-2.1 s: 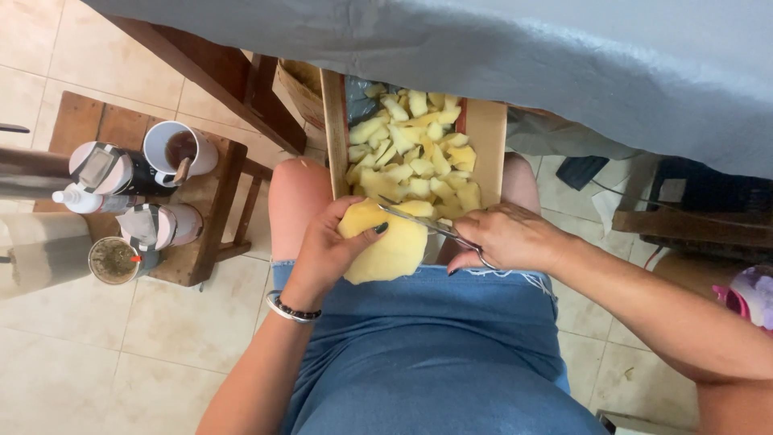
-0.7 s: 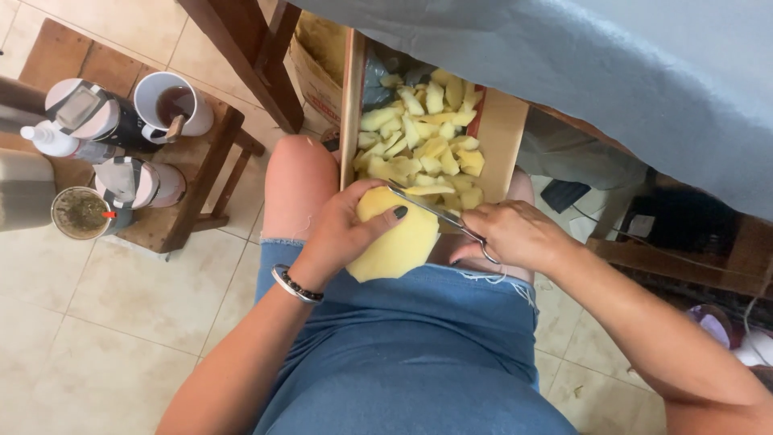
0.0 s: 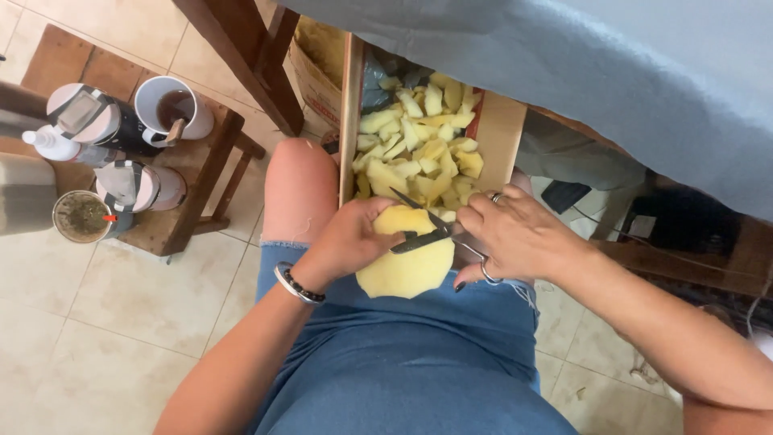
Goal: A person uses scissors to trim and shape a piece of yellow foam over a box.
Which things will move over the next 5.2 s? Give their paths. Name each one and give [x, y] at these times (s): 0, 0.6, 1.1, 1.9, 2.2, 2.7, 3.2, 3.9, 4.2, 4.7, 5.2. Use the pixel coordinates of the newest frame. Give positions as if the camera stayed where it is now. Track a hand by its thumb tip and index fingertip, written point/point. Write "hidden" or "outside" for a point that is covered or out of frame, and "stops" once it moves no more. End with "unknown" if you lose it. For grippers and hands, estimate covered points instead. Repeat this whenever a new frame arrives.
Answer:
round yellow foam piece: [406, 253] [405, 243] [364, 235] [529, 255] [518, 247] [522, 242] [467, 254] [377, 245] [380, 241] [371, 221] [383, 236]
metal scissors: [444, 231] [449, 223] [471, 193] [599, 268] [589, 252] [593, 248] [543, 232] [439, 244] [435, 236] [449, 227] [441, 245]
cardboard box of foam scraps: [428, 139] [428, 139] [428, 139] [427, 148] [402, 145] [407, 141] [419, 129] stops
left hand: [409, 235]/[413, 212] [415, 223]/[409, 217] [359, 226]/[357, 172] [438, 219]/[447, 215] [404, 178]/[423, 139] [407, 191]/[417, 149] [472, 289]/[451, 178] [395, 250]/[370, 185] [397, 234]/[380, 184] [385, 214]/[362, 169] [402, 236]/[392, 184]
right hand: [458, 291]/[466, 227] [466, 262]/[482, 234] [486, 224]/[477, 238] [570, 272]/[552, 250] [560, 260]/[544, 242] [567, 254]/[547, 233] [496, 260]/[494, 252] [423, 301]/[454, 252] [425, 284]/[453, 254] [443, 277]/[462, 262] [430, 301]/[445, 265]

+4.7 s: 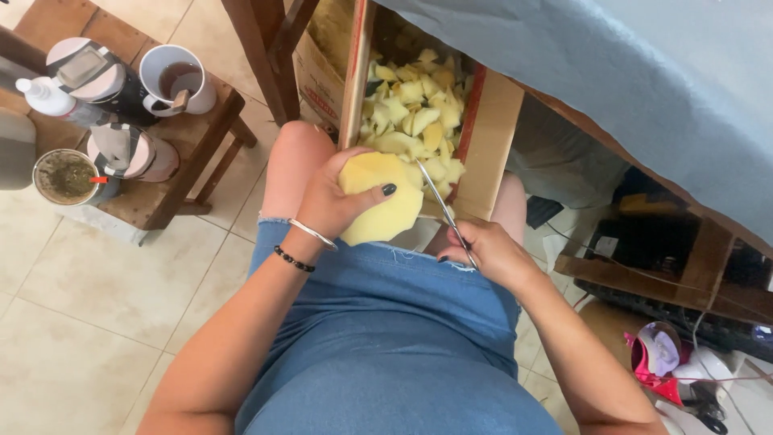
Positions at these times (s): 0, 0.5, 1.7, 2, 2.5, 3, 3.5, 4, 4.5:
round yellow foam piece: [379, 198] [392, 210] [404, 232] [406, 221] [410, 238] [401, 207] [408, 210] [403, 204] [398, 200]
metal scissors: [447, 214] [441, 227] [446, 233] [444, 222] [447, 233] [452, 217] [449, 223] [441, 215] [463, 204]
left hand: [394, 192]/[374, 149] [410, 211]/[404, 163] [416, 230]/[420, 201] [422, 217]/[422, 188] [425, 226]/[426, 210] [420, 202]/[416, 173] [420, 208]/[423, 163] [421, 200]/[412, 163] [414, 200]/[403, 155]
right hand: [439, 259]/[457, 248] [429, 277]/[442, 247] [438, 291]/[455, 239] [433, 269]/[453, 248] [434, 286]/[452, 248] [447, 266]/[464, 250] [438, 276]/[460, 227] [433, 258]/[455, 242] [453, 250]/[473, 240]

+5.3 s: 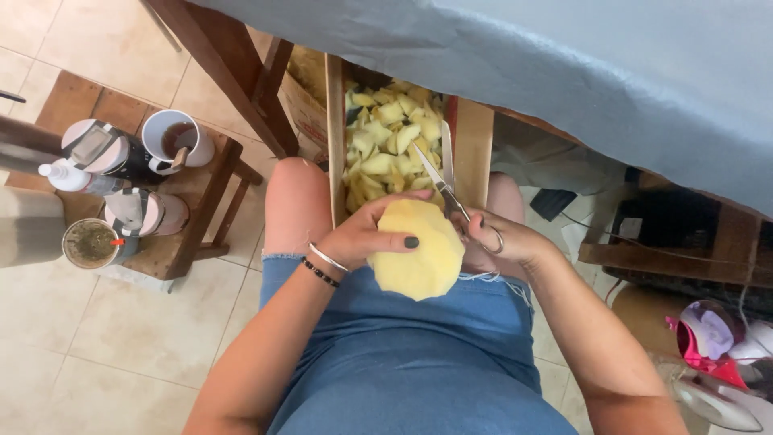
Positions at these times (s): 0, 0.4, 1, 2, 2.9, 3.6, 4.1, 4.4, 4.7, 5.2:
round yellow foam piece: [415, 249] [390, 233] [365, 207] [524, 269] [444, 224] [383, 219] [391, 211] [381, 209] [385, 217] [386, 217]
metal scissors: [449, 196] [475, 233] [502, 212] [609, 285] [505, 214] [430, 257] [425, 245] [431, 235] [432, 247] [421, 243]
left hand: [417, 249]/[425, 211] [387, 250]/[385, 186] [376, 212]/[354, 166] [428, 248]/[433, 241] [450, 281]/[463, 203] [383, 245]/[391, 212] [376, 228]/[393, 216] [373, 232]/[384, 198] [387, 241]/[378, 193] [389, 236]/[381, 198]
right hand: [477, 216]/[452, 234] [456, 294]/[460, 260] [473, 272]/[483, 227] [547, 308]/[566, 276] [465, 250]/[478, 228] [416, 308]/[433, 271] [413, 286]/[434, 273] [424, 282]/[439, 270] [420, 302]/[445, 266] [411, 283]/[436, 269]

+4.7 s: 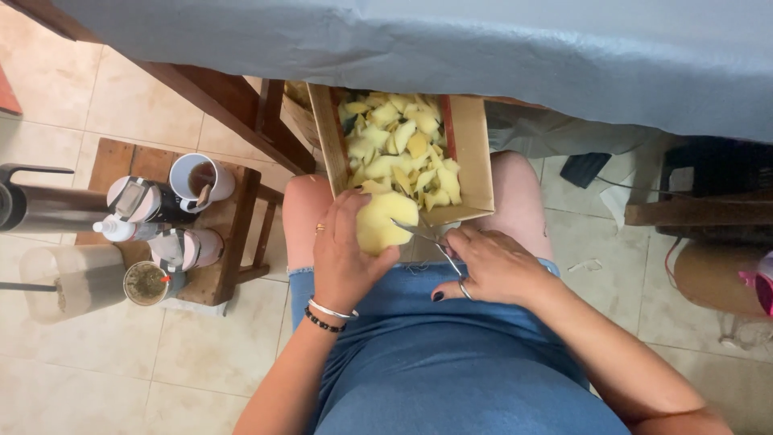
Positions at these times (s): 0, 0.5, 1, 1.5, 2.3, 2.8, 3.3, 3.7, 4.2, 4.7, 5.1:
metal scissors: [437, 242] [427, 239] [437, 224] [429, 236] [432, 229] [432, 245] [427, 240] [438, 225] [430, 234] [427, 239] [423, 235]
left hand: [390, 244]/[370, 199] [391, 239]/[373, 204] [390, 237]/[363, 190] [397, 252]/[370, 192] [382, 246]/[359, 189] [395, 252]/[371, 192] [391, 243]/[363, 184] [381, 245]/[354, 179] [392, 255]/[384, 199] [419, 246]/[365, 175] [406, 243]/[380, 188]
right hand: [432, 298]/[455, 258] [423, 280]/[447, 263] [435, 272]/[452, 260] [420, 284]/[445, 249] [432, 274]/[451, 267] [425, 296]/[443, 260] [419, 278]/[438, 271] [434, 275]/[446, 260] [426, 280]/[447, 258] [421, 278]/[440, 263] [417, 276]/[436, 256]

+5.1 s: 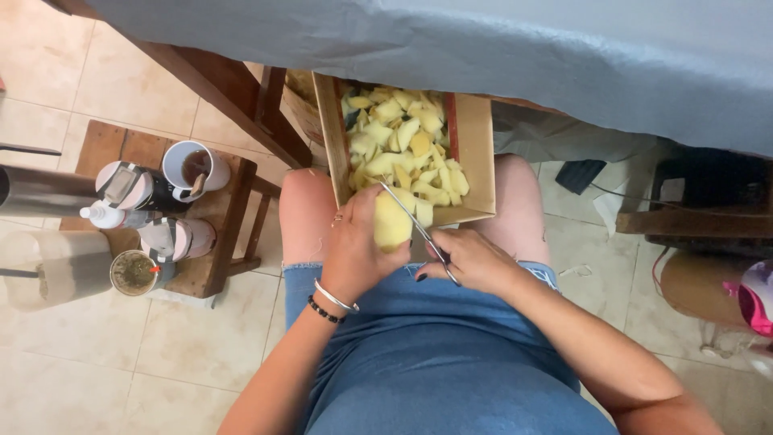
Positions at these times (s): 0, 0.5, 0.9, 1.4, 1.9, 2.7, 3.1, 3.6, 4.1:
round yellow foam piece: [390, 220] [386, 212] [383, 222] [395, 221] [403, 231] [391, 212] [379, 219] [394, 240] [398, 247]
metal scissors: [424, 234] [434, 223] [440, 240] [429, 236] [428, 236] [428, 224] [449, 232] [438, 255] [436, 246]
left hand: [407, 242]/[384, 185] [402, 240]/[370, 174] [392, 257]/[372, 190] [407, 257]/[399, 198] [398, 247]/[404, 215] [372, 229]/[390, 192] [359, 242]/[356, 185] [406, 249]/[393, 215] [412, 245]/[407, 227]
right hand: [417, 276]/[436, 256] [432, 266]/[445, 262] [439, 294]/[449, 261] [420, 274]/[435, 266] [419, 283]/[434, 260] [424, 265]/[436, 266] [439, 290]/[453, 249] [437, 317]/[453, 262] [437, 309]/[448, 252]

